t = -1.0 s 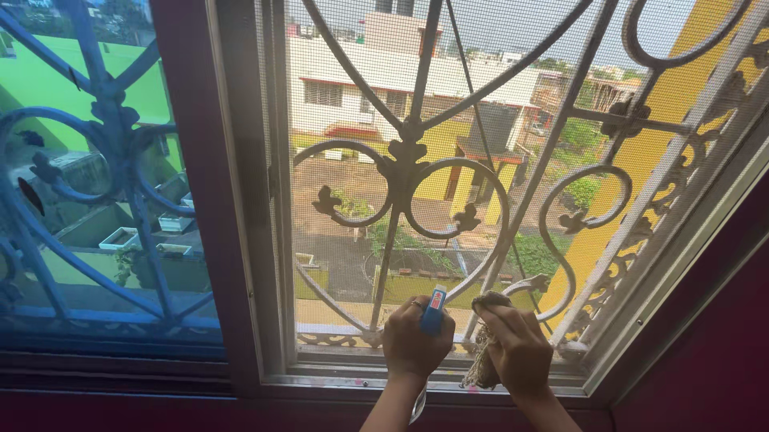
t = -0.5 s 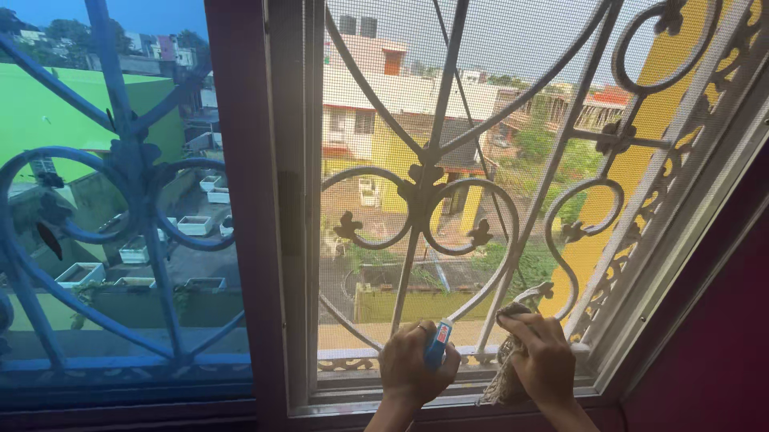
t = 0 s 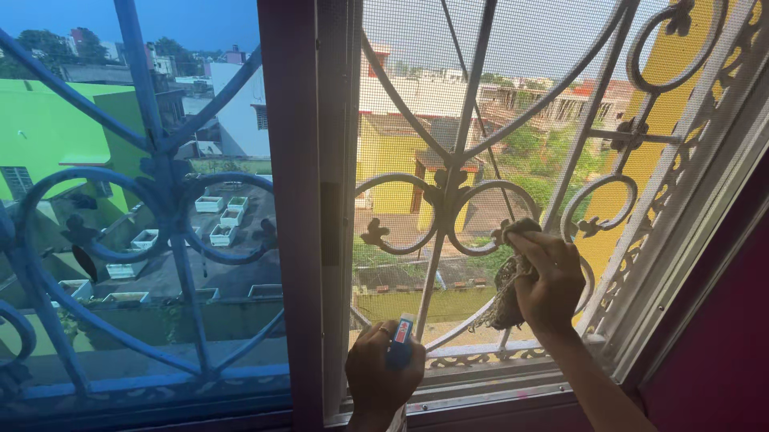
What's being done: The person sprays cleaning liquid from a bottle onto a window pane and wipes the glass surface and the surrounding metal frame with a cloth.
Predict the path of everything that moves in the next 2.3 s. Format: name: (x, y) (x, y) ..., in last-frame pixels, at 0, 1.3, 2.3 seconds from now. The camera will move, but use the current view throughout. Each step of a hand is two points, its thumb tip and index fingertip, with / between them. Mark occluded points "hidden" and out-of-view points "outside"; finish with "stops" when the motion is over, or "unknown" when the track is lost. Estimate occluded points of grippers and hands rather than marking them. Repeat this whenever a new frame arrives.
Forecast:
spray bottle with blue nozzle: (400, 344) (348, 362) (342, 350)
frayed brown cloth: (513, 276) (426, 309) (470, 295)
left hand: (412, 338)/(401, 328) (349, 334)/(343, 329) (352, 320)/(345, 315)
right hand: (528, 264)/(514, 236) (435, 292)/(415, 271) (471, 273)/(464, 250)

